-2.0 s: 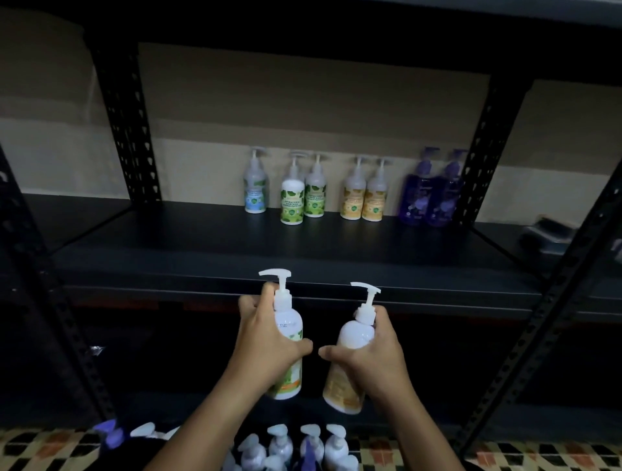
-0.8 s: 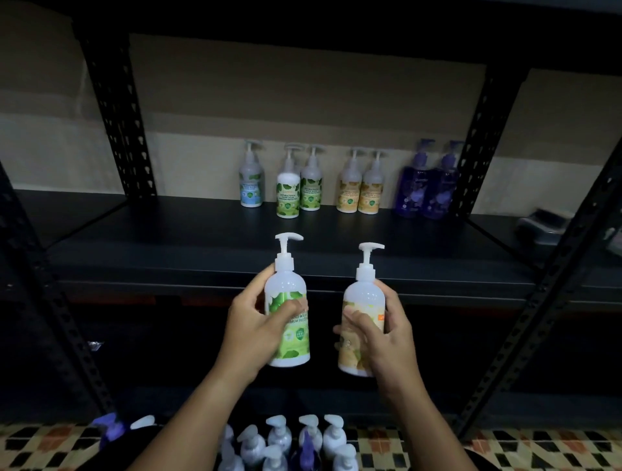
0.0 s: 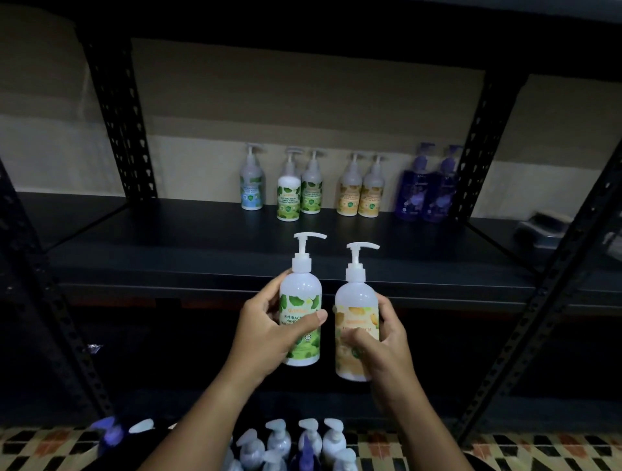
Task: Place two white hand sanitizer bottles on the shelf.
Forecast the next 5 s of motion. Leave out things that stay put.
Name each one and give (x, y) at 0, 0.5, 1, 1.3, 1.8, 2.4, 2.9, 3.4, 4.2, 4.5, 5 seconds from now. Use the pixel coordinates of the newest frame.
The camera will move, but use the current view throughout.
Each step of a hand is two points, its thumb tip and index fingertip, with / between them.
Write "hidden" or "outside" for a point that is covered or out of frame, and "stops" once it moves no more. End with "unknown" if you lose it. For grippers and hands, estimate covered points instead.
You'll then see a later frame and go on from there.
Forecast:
white pump bottle with green label: (300, 313) (317, 295) (313, 246) (313, 238) (308, 228) (315, 228) (314, 229) (314, 229) (310, 230) stops
white pump bottle with orange label: (357, 325) (363, 312) (371, 259) (367, 245) (359, 220) (355, 203) stops
left hand: (322, 320)/(302, 274) (340, 299)/(312, 264) (339, 239)/(308, 214) (339, 228)/(308, 205) (329, 215)/(301, 199) (334, 208)/(304, 193) (333, 208)/(303, 195) (333, 210)/(303, 196) (333, 215)/(304, 191) (330, 232)/(305, 200) (323, 237)/(303, 201)
right hand: (340, 336)/(350, 295) (339, 323)/(364, 285) (353, 268)/(373, 233) (348, 253)/(368, 221) (341, 226)/(361, 215) (339, 209)/(359, 203) (339, 206)/(357, 200) (341, 218)/(358, 200) (331, 234)/(337, 222) (330, 238)/(332, 235) (330, 236)/(333, 233)

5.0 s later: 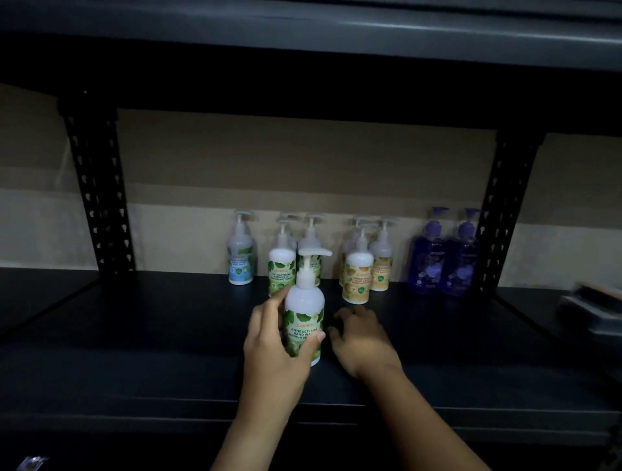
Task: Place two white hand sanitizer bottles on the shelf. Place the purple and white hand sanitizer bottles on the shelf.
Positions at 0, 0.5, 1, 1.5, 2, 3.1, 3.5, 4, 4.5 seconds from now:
white pump bottle with green label: (304, 319) (312, 277) (310, 269) stops
left hand: (320, 336)/(293, 290) (322, 286)/(302, 248) (318, 283)/(300, 250) (320, 283)/(299, 243) (319, 333)/(319, 310) outside outside outside outside
right hand: (331, 325)/(335, 319) (329, 323)/(335, 319) (329, 322)/(335, 315) (330, 321)/(336, 318) (327, 340)/(336, 344) outside outside outside outside

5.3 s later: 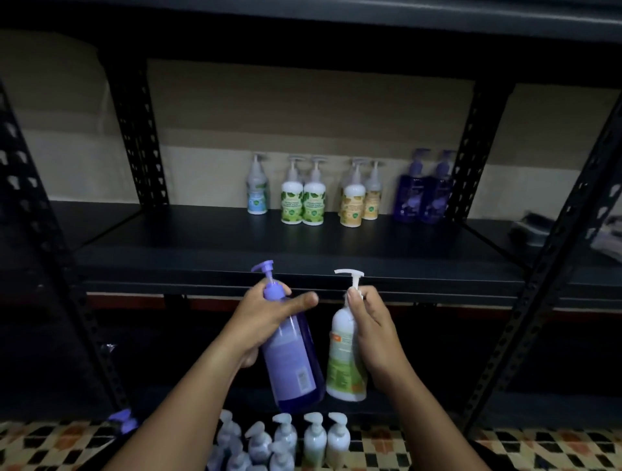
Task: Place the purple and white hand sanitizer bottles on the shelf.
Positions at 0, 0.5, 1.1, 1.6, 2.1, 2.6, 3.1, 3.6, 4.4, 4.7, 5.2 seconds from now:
purple pump bottle: (290, 353) (278, 351) (271, 345) (268, 344) (268, 341) (268, 342) (281, 332) (272, 332) (273, 330) (268, 329) (269, 325)
white pump bottle with green label: (348, 350) (335, 351) (338, 337) (343, 335) (342, 327) (337, 319) (341, 320) (342, 321) (341, 321) (337, 321) (334, 325)
left hand: (317, 296)/(292, 294) (307, 326)/(281, 314) (299, 299)/(288, 284) (305, 310)/(283, 292) (310, 320)/(280, 294) (296, 330)/(268, 299) (296, 310)/(284, 284) (303, 324)/(269, 282) (299, 322)/(275, 281) (283, 305)/(274, 276) (292, 310)/(275, 278)
right hand: (350, 287)/(351, 311) (305, 356)/(330, 318) (322, 316)/(328, 302) (316, 335)/(346, 304) (312, 324)/(336, 294) (323, 316)/(333, 291) (326, 317)/(334, 295) (324, 317)/(335, 296) (326, 317)/(334, 296) (323, 319)/(333, 290) (311, 335)/(337, 290)

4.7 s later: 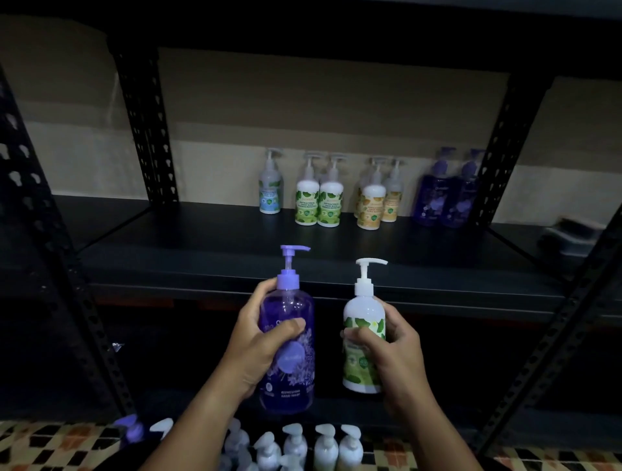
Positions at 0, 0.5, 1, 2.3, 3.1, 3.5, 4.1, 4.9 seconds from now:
purple pump bottle: (287, 346) (289, 341) (283, 287) (235, 223) (232, 228) (266, 223) (414, 240) (445, 218)
white pump bottle with green label: (363, 339) (360, 343) (341, 299) (307, 208) stops
left hand: (304, 320)/(293, 285) (314, 327)/(294, 288) (306, 266)/(288, 233) (237, 180)/(211, 180) (235, 188)/(211, 185) (280, 185)/(255, 179) (453, 224)/(433, 189) (480, 216)/(452, 184)
right hand: (346, 336)/(356, 303) (332, 351)/(361, 302) (317, 303)/(343, 268) (287, 221)/(316, 198) (286, 230)/(321, 198) (339, 241)/(361, 212) (457, 259)/(472, 250) (470, 256)/(476, 244)

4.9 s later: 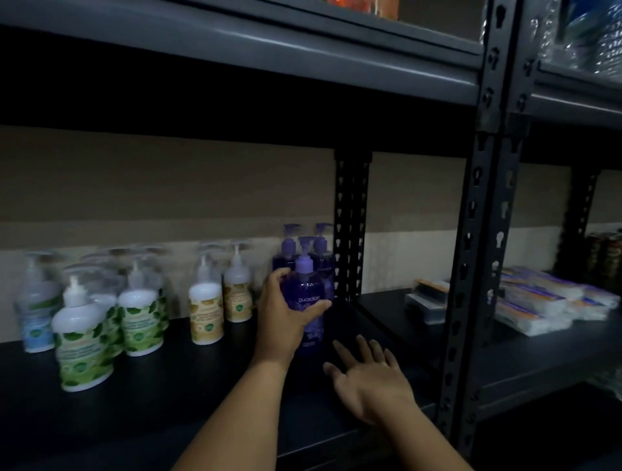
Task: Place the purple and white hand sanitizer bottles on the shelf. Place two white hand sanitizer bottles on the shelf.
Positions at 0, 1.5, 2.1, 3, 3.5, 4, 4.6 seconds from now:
purple pump bottle: (304, 305) (301, 285) (307, 286) stops
left hand: (330, 306)/(293, 270) (321, 314)/(271, 272) outside/(208, 450) outside unknown
right hand: (329, 360)/(337, 336) (324, 355)/(338, 333) outside/(265, 452) unknown

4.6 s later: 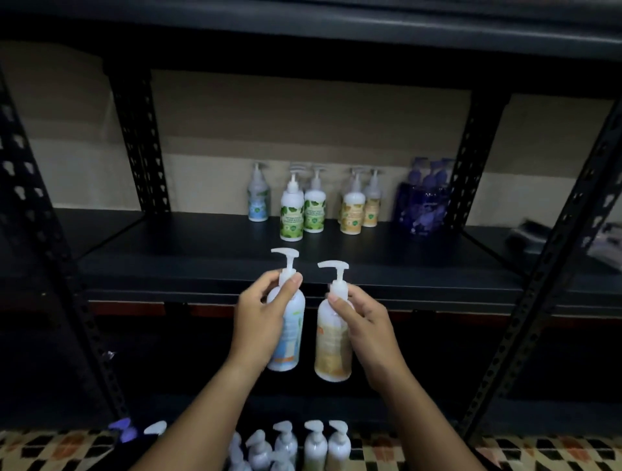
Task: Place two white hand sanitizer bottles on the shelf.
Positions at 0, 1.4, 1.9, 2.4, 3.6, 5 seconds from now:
white pump bottle with blue label: (286, 323) (269, 332) (266, 332) (265, 331) (275, 318) (320, 262)
white pump bottle with orange label: (334, 334) (344, 330) (341, 331) (330, 328) (335, 326) (375, 272)
left hand: (298, 278)/(299, 281) (295, 319)/(267, 302) (292, 319)/(264, 304) (291, 318)/(265, 302) (301, 307)/(269, 283) (334, 259)/(315, 232)
right hand: (332, 298)/(325, 293) (311, 327)/(349, 291) (315, 335)/(337, 301) (311, 344)/(324, 301) (319, 334)/(328, 300) (357, 278)/(383, 249)

